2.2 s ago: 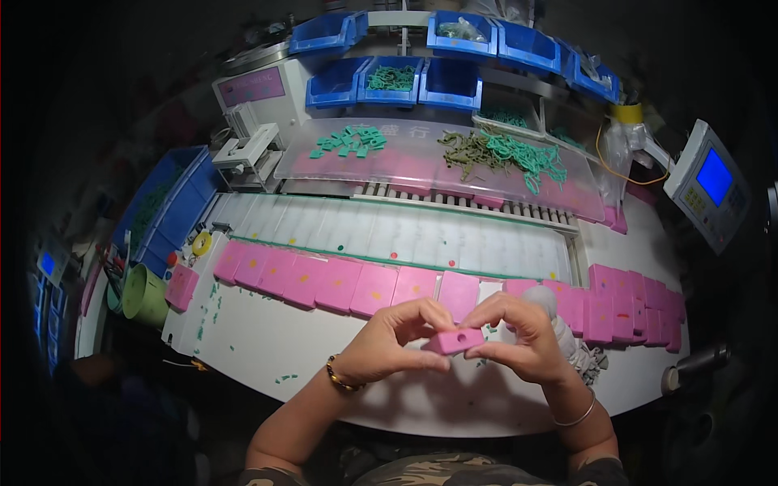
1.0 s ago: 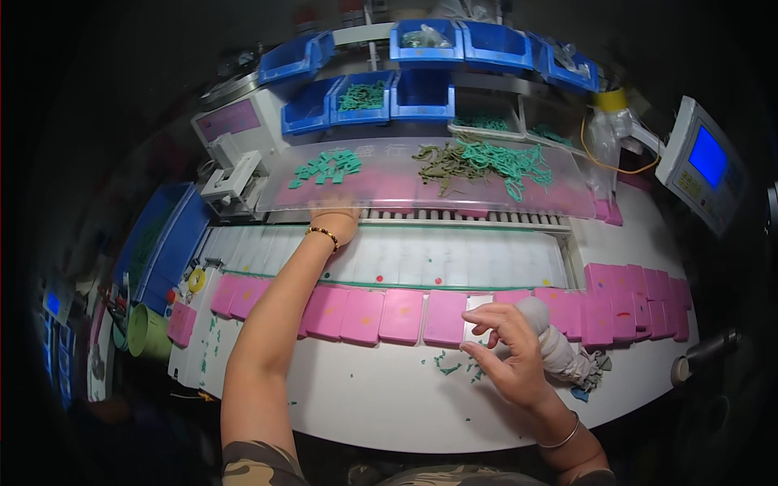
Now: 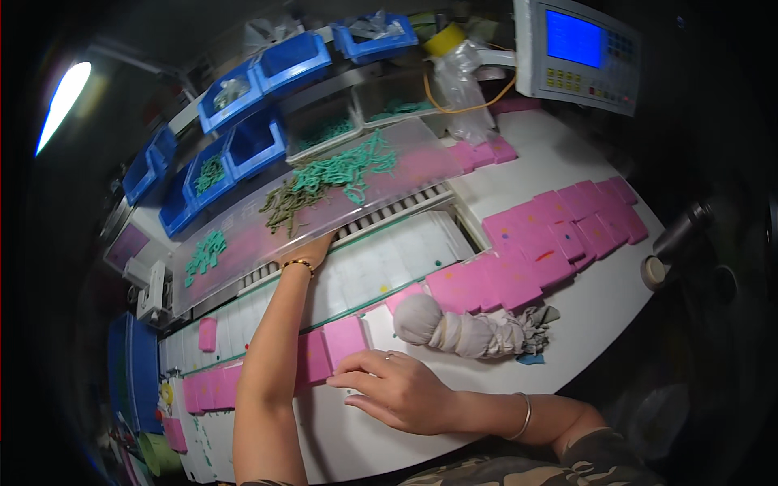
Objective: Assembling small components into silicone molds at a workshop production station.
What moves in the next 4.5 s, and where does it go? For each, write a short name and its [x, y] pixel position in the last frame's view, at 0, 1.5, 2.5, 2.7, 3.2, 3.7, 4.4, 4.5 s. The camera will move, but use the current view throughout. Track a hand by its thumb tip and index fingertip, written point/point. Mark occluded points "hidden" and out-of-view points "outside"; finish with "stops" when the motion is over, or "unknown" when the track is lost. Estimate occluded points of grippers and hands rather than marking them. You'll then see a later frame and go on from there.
small pink silicone mold: hidden [545, 260] [379, 411] [369, 405] [383, 406] [369, 409] [362, 421] [368, 436]
small green wax piece: hidden hidden hidden [381, 400] [371, 397] [362, 394] [367, 400] [367, 401]
left hand: [343, 220]/[313, 201] [399, 394]/[393, 358] [396, 442]/[378, 371] [392, 434]/[367, 370] [351, 409]/[359, 383] [335, 367]/[355, 371] [322, 361]/[350, 375] [355, 386]/[373, 388]
right hand: [354, 401]/[339, 381] [544, 289]/[539, 227] [380, 439]/[370, 389] [385, 423]/[369, 375] [388, 401]/[367, 384] [366, 419]/[346, 351] [376, 390]/[367, 391] [386, 396]/[372, 401]

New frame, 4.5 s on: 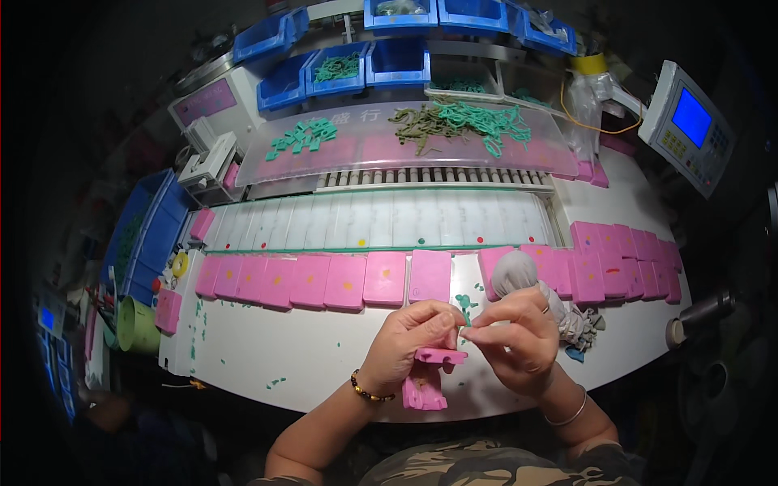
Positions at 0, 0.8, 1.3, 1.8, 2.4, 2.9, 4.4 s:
small pink silicone mold: [432, 373] [442, 366] [404, 346] [489, 252] [439, 305] [431, 287] [469, 338]
grey cloth powder bag: [550, 301] [550, 301] [550, 301] [550, 301] [570, 284] [508, 333] [528, 289]
left hand: [446, 315]/[456, 324] [453, 333]/[454, 322] [459, 312]/[453, 313] [512, 196]/[508, 219] [435, 259]/[446, 263] [433, 261]/[438, 250] [446, 384]/[458, 332]
right hand: [477, 334]/[477, 330] [463, 348]/[472, 337] [509, 320]/[516, 310] [522, 328]/[537, 284] [566, 293]/[580, 244] [488, 353]/[461, 324] [480, 345]/[473, 296]

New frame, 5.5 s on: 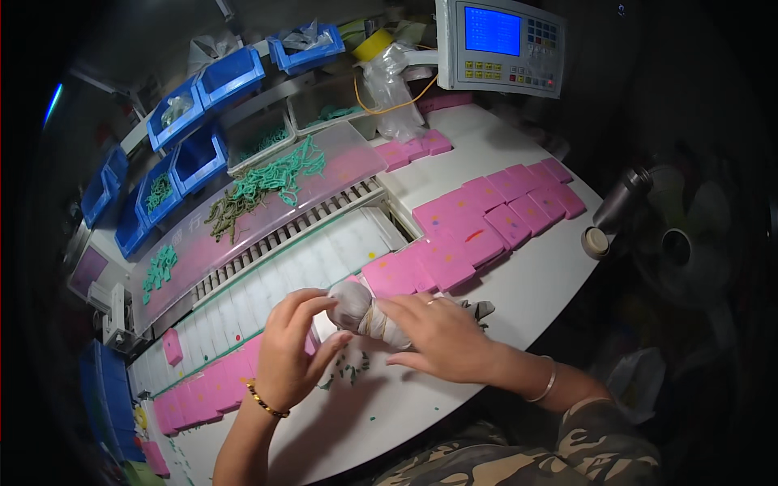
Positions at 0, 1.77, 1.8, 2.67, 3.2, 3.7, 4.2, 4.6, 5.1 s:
grey cloth powder bag: [383, 320] [555, 198] [554, 198] [442, 350] [374, 384] [414, 329] [426, 335] stops
large pink mold with red stripe: [475, 236] [491, 260] [491, 262] [288, 411] [226, 435] stops
long row of pink molds: [494, 231] [468, 288] [467, 291] [311, 400] [265, 421] [205, 436] stops
pink mold with orange mark: hidden hidden hidden [405, 345] [359, 382] stops
left hand: [348, 338]/[331, 304] [441, 354]/[428, 311] [444, 361]/[430, 317] [271, 476]/[251, 438] [211, 470]/[194, 445] [224, 385]/[215, 351] [353, 270]/[351, 233] [377, 197]/[367, 170] [370, 183]/[371, 164]
right hand: [393, 353]/[384, 306] [547, 174]/[543, 177] [547, 174]/[543, 178] [439, 321]/[431, 308] [360, 383]/[354, 359] [416, 356]/[425, 318] [517, 183]/[528, 167] [473, 147]/[485, 134] [454, 130]/[465, 117]

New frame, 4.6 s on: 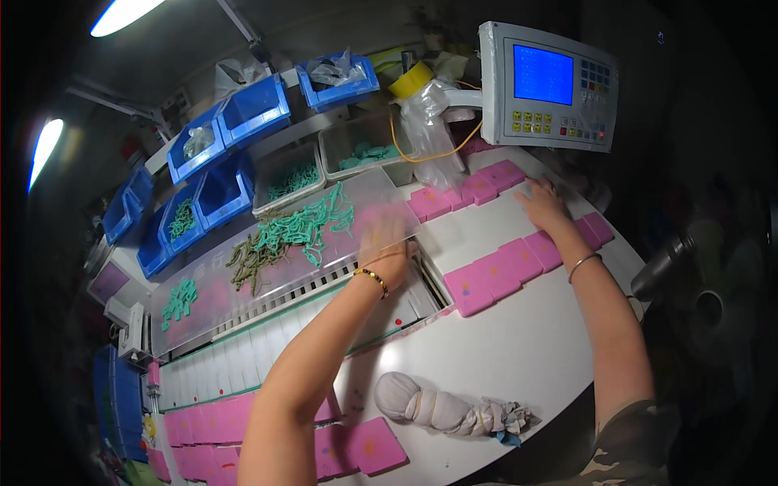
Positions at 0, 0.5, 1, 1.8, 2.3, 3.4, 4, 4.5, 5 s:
large pink mold with red stripe: [229, 465] [229, 465] [229, 465] [229, 465] [229, 465] [229, 465] [238, 464] [257, 463] [336, 458]
short row of pink molds: [467, 192] [461, 194] [500, 212] [534, 250] [516, 258] [506, 284] stops
pink mold with orange mark: [374, 447] [374, 447] [374, 447] [374, 447] [374, 447] [370, 436] [364, 432] [372, 420] [377, 450]
left hand: [410, 247]/[402, 218] [404, 230]/[406, 210] [465, 245]/[458, 231] [495, 302]/[483, 278] [348, 292]/[342, 268] [186, 465]/[170, 452] outside/[224, 443] [288, 484]/[242, 434] [343, 478]/[303, 438]
right hand: [515, 195]/[529, 180] [497, 174]/[509, 158] [541, 195]/[549, 179] [575, 238]/[582, 217] [550, 248]/[551, 226] [398, 453]/[357, 412] [382, 446]/[353, 395] [375, 433]/[371, 378] [359, 453]/[369, 399]

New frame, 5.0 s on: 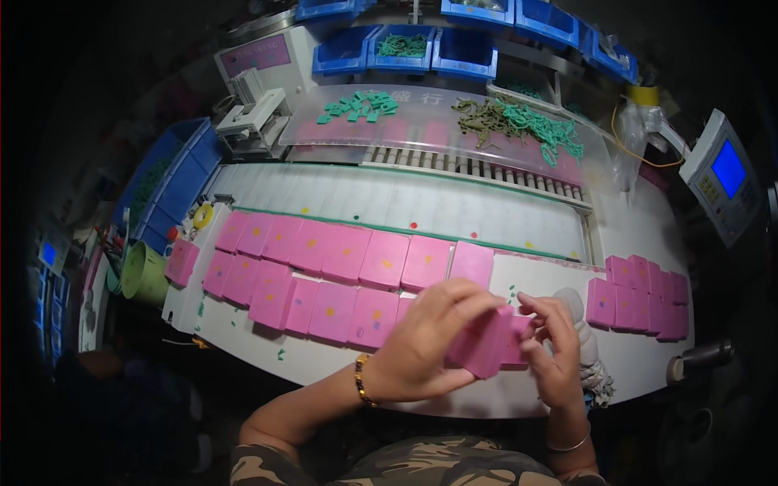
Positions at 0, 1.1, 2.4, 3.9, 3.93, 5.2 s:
large pink mold with red stripe: [486, 340] [499, 352] [494, 338] [475, 347] [475, 347] [476, 324]
green looped wax piece: hidden hidden [487, 334] hidden hidden [508, 356]
left hand: [474, 366]/[498, 301] [502, 396]/[515, 293] [487, 299]/[492, 305] [467, 283]/[484, 301] [467, 282]/[484, 300] [465, 263]/[476, 278]
right hand: [504, 345]/[531, 299] [486, 386]/[506, 310] [505, 321]/[493, 292] [474, 346]/[482, 338] [474, 347]/[483, 339] [509, 350]/[519, 336]

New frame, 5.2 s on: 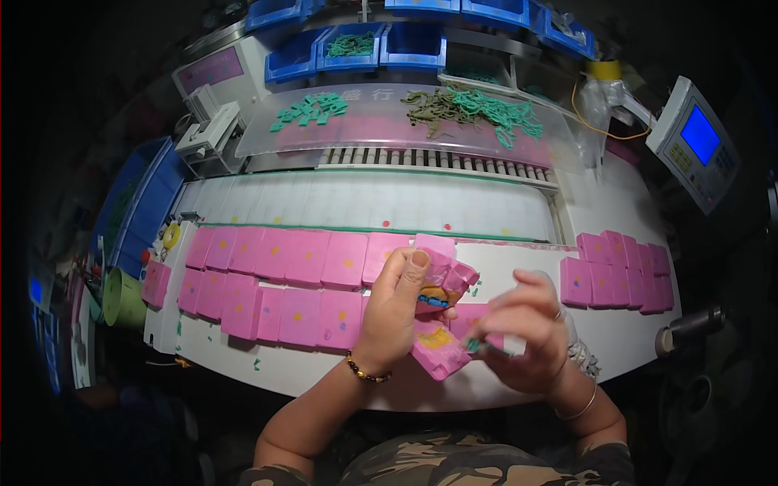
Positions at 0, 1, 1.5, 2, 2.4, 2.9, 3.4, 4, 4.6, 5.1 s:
grey cloth powder bag: [563, 328] [563, 328] [563, 328] [563, 328] [563, 328] [563, 328] [563, 328] [563, 328] [597, 272] [597, 276]
large pink mold with red stripe: [440, 316] [451, 356] [452, 364] [460, 349] [455, 334] [447, 334] [456, 307] [440, 282] [455, 307] [446, 300]
green looped wax piece: [474, 346] [467, 299] [467, 293] [467, 286] [481, 245] [525, 95] hidden hidden hidden hidden
left hand: [419, 254]/[436, 269] [466, 306]/[467, 303] [467, 308]/[475, 313] [470, 306]/[474, 303] [463, 291]/[471, 276] [457, 289]/[463, 274] [438, 262]/[458, 261] [400, 224]/[462, 249] [433, 251]/[469, 270] [420, 244]/[463, 267]
right hand: [477, 340]/[482, 324] [489, 295]/[492, 284] [483, 338]/[481, 322] [493, 297]/[493, 281] [493, 254]/[496, 255] [528, 100]/[533, 101] [464, 359]/[449, 331] [459, 367]/[440, 339] [563, 302]/[584, 251] [567, 301]/[569, 257]

